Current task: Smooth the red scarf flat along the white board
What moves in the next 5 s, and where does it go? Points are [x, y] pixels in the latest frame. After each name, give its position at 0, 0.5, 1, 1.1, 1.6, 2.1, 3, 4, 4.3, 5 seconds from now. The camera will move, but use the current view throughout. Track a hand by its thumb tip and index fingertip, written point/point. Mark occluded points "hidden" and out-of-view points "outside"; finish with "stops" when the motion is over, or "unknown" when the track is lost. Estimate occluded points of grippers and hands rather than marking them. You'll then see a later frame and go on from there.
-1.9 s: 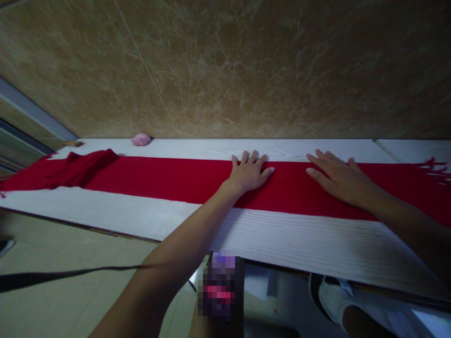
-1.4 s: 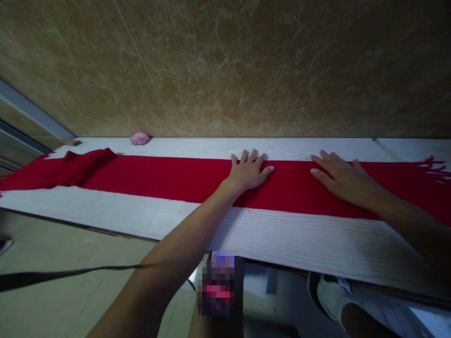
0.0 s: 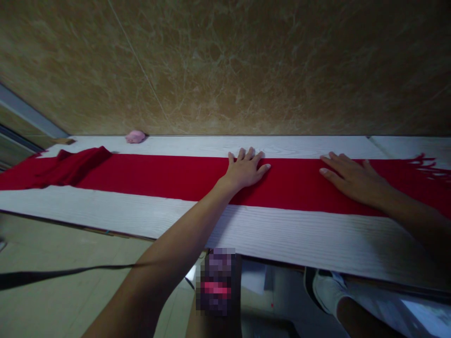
right hand: [321, 168]/[320, 158] [332, 162]/[329, 153] [335, 165]/[335, 156] [337, 163]/[336, 154] [346, 160]/[344, 152] [358, 156]/[354, 146] [299, 173]/[295, 159] [284, 182]/[278, 165] [292, 181]/[285, 165] [359, 177]/[343, 160]

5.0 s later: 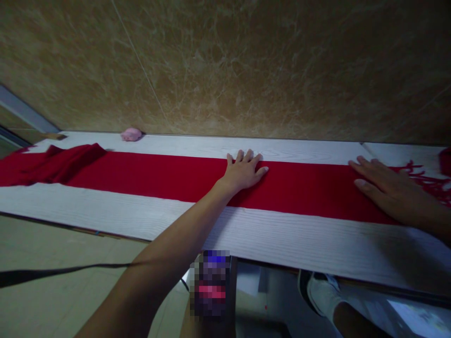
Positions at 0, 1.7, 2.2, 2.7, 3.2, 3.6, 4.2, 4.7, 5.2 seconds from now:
right hand: [352, 182]/[337, 166] [391, 176]/[383, 164] [379, 174]/[374, 164] [368, 168]/[361, 156] [343, 176]/[336, 163] [321, 177]/[314, 164] [288, 174]/[281, 159] [287, 178]/[279, 160] [284, 176]/[276, 162]

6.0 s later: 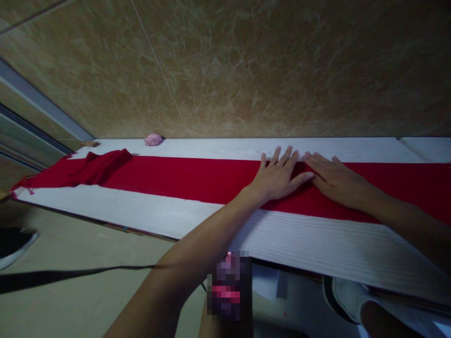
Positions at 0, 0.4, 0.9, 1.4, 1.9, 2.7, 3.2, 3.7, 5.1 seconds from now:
left hand: [312, 174]/[296, 154] [313, 176]/[301, 156] [313, 185]/[302, 165] stops
right hand: [306, 174]/[297, 158] [308, 175]/[297, 159] [314, 172]/[312, 155] [342, 166]/[344, 146] [360, 165]/[365, 149] unknown

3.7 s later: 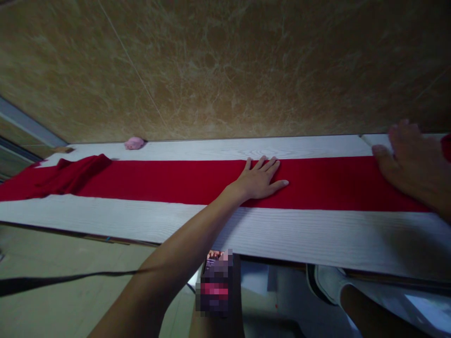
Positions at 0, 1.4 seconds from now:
right hand: [367, 148]/[377, 131] [297, 171]/[293, 159]

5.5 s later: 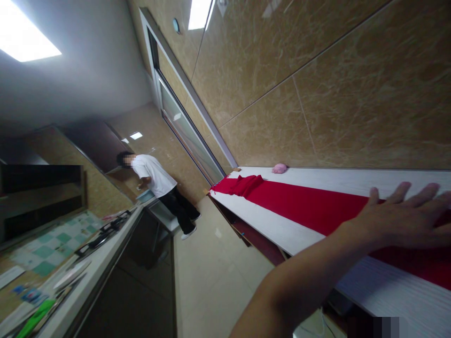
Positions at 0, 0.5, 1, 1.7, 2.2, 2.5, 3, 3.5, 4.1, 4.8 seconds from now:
red fringed scarf: [338, 211] [342, 214] [362, 217] [383, 226] [379, 225] [376, 224] [374, 223] [378, 224] stops

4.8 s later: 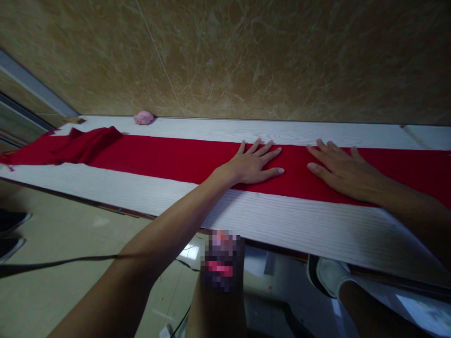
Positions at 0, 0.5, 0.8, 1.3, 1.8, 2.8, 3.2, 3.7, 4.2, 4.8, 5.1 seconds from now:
right hand: [305, 165]/[302, 146] [309, 165]/[305, 148] [309, 162]/[307, 147] [298, 170]/[297, 151] [299, 166]/[298, 148] [301, 164]/[300, 146] [296, 167]/[294, 149] [296, 167]/[293, 149] [299, 162]/[295, 143] [299, 163]/[296, 146] [297, 165]/[293, 147]

